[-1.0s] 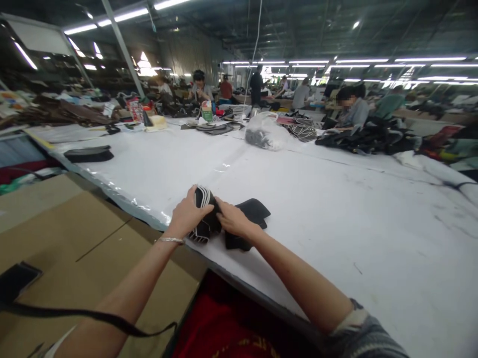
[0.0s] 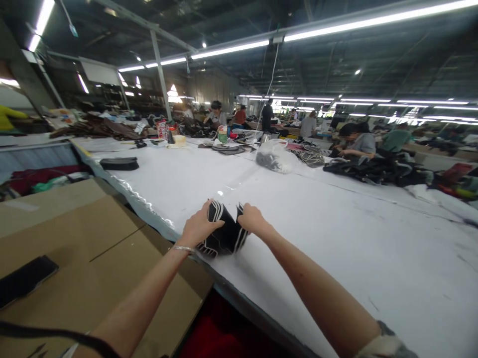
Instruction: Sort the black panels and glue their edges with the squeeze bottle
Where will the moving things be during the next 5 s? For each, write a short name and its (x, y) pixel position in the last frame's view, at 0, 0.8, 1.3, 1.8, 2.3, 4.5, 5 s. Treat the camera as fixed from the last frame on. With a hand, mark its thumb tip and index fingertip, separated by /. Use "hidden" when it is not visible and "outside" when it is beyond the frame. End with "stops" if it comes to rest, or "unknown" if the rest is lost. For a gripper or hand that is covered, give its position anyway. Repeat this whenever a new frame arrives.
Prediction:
large stack of white-edged black panels: (220, 230) (242, 229) stops
small stack of black panels: (241, 230) (255, 231) (256, 230) (257, 227) (256, 228) (255, 232) (256, 234)
left hand: (223, 219)/(211, 200) (249, 222)/(237, 210) (251, 224)/(242, 214) (248, 225)/(241, 214) (246, 225)/(240, 214) (251, 226)/(242, 214) unknown
right hand: (243, 218)/(243, 211) (259, 213)/(256, 213) (263, 215)/(257, 217) (268, 217)/(260, 212) (262, 214)/(258, 210) (245, 211)/(246, 207) (236, 211)/(243, 214)

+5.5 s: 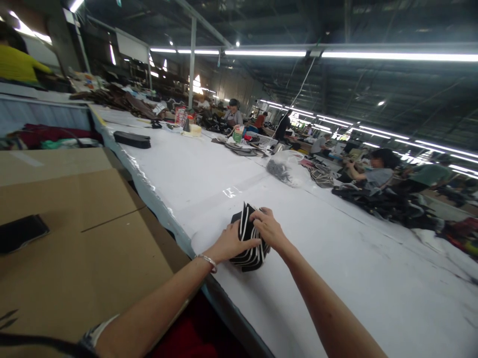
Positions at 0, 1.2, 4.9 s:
large stack of white-edged black panels: (248, 240) (248, 243) outside
small stack of black panels: (261, 245) (264, 255) hidden
left hand: (259, 240)/(246, 221) (245, 240)/(234, 226) outside
right hand: (257, 221)/(250, 218) (261, 237)/(263, 227) (104, 331)/(97, 318)

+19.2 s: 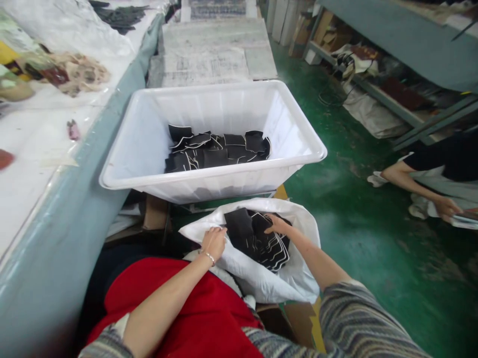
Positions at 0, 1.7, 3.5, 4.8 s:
white woven sack: (258, 257) (250, 243) hidden hidden
left hand: (224, 240)/(229, 231) (224, 254)/(233, 238) unknown
right hand: (265, 232)/(262, 218) (281, 207)/(279, 196) unknown

